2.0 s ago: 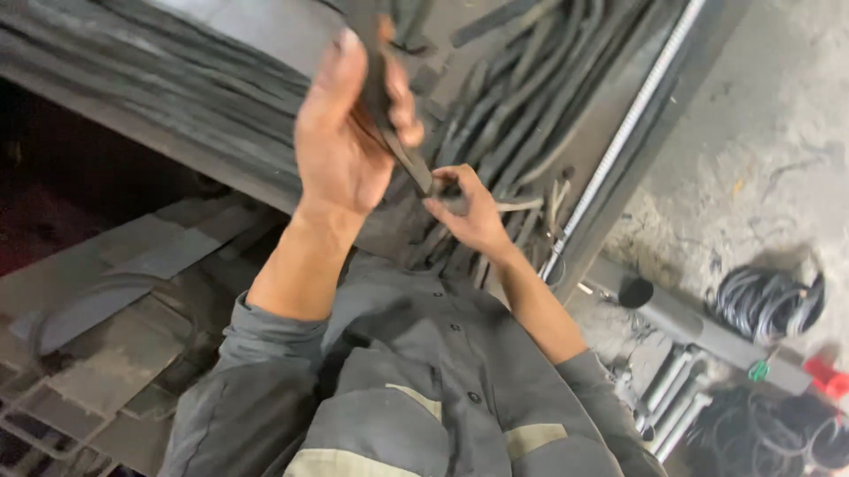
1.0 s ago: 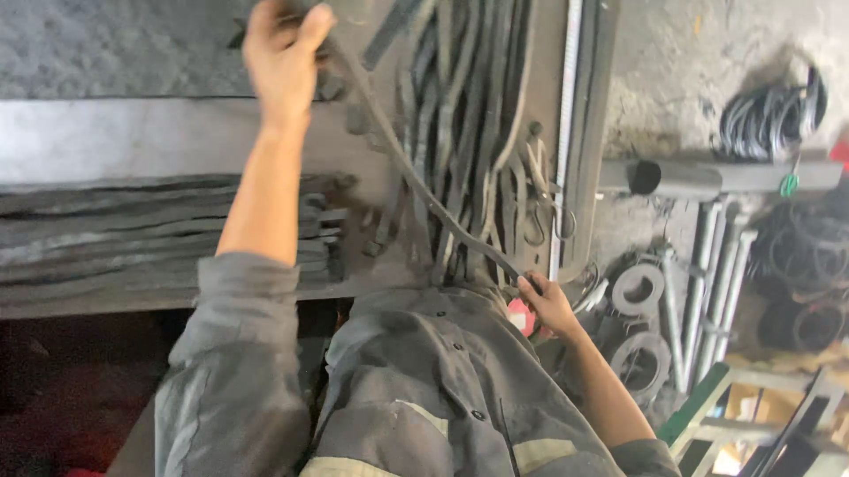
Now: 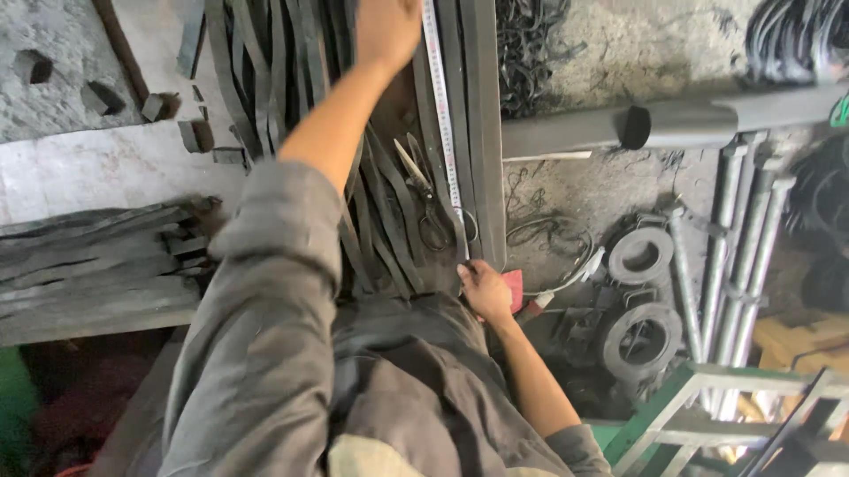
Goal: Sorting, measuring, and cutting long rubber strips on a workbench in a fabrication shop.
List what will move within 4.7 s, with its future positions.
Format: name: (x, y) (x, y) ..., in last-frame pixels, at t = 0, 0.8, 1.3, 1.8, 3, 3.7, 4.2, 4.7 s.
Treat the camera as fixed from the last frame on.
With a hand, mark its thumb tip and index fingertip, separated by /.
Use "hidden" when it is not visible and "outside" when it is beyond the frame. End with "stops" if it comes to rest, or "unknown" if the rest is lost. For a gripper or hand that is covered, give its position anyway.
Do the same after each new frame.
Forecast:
long dark rubber strip: (427, 93) (407, 58) (378, 45) (368, 55) stops
large metal scissors: (431, 199) (399, 213) (235, 228) hidden (134, 138) stops
long dark rubber strip: hidden hidden hidden hidden hidden (270, 54) (296, 102) (249, 158)
right hand: (459, 268)/(469, 266) (454, 257)/(458, 254) (429, 246)/(444, 239) (365, 253)/(378, 248) (285, 260)/(303, 249) (322, 218)/(345, 213) (318, 225)/(328, 225) (262, 296)/(273, 280)

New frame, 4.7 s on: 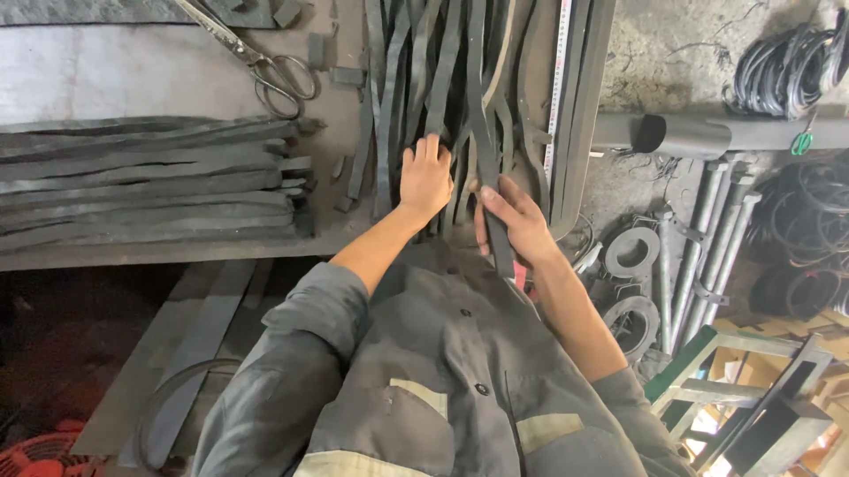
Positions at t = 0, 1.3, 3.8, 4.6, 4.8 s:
long dark rubber strip: (476, 66) (476, 52) (86, 212) (134, 182) (163, 177)
left hand: (449, 175)/(442, 151) (471, 166)/(466, 146) unknown
right hand: (486, 189)/(476, 185) (505, 178)/(511, 181) (253, 234)/(257, 204) (298, 189)/(319, 182) (306, 187)/(308, 158)

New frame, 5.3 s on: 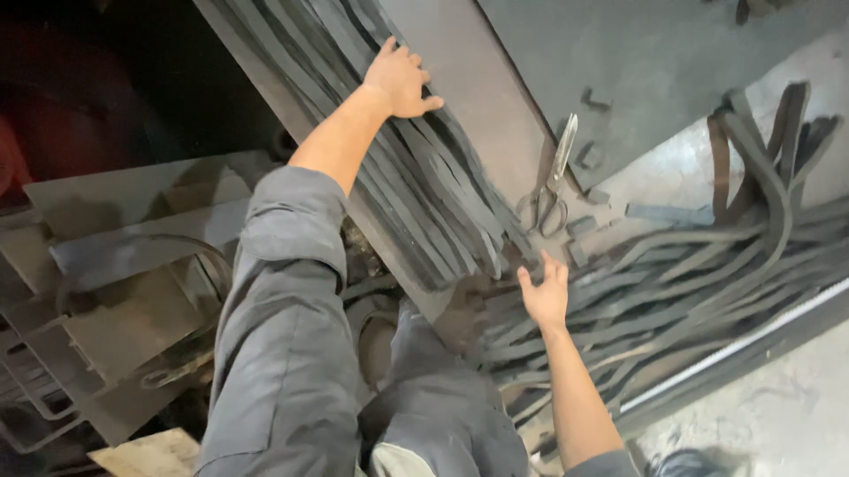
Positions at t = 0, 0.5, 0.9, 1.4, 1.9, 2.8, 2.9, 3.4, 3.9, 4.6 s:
long dark rubber strip: (431, 119) (431, 101) (417, 51) stops
long dark rubber strip: hidden hidden hidden (656, 297) (658, 306) (702, 342) (697, 335) (729, 345) (772, 375) (708, 350)
long gray rubber strip: hidden hidden hidden (643, 288) (657, 314) (648, 301) (659, 312) (692, 297) (729, 290) (714, 301)
left hand: (439, 104)/(422, 78) (468, 119)/(457, 104) (534, 190)/(524, 173) (534, 334)/(543, 310) (548, 351)/(549, 332) (548, 345)/(545, 329) (569, 343)/(564, 329) (657, 291)/(652, 275) (672, 265)/(670, 250) (722, 339)/(711, 314)
right hand: (520, 271)/(543, 250) (542, 284)/(560, 275) (554, 336)/(569, 346) (549, 344)/(551, 349) (577, 365)/(555, 360) (641, 418)/(621, 424) (626, 409)/(604, 414) (657, 439)/(636, 444) outside (696, 473)/outside

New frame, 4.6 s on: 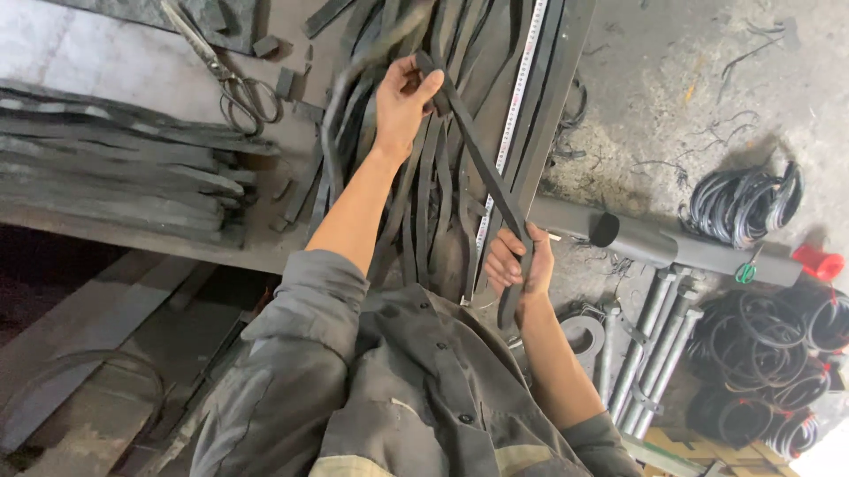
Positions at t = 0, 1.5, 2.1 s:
long dark rubber strip: (454, 99) (433, 113) (515, 120)
left hand: (438, 79)/(425, 67) (417, 18)/(437, 33) (485, 57)/(493, 41)
right hand: (534, 222)/(526, 256) (518, 374)/(508, 390) (646, 292)/(638, 296)

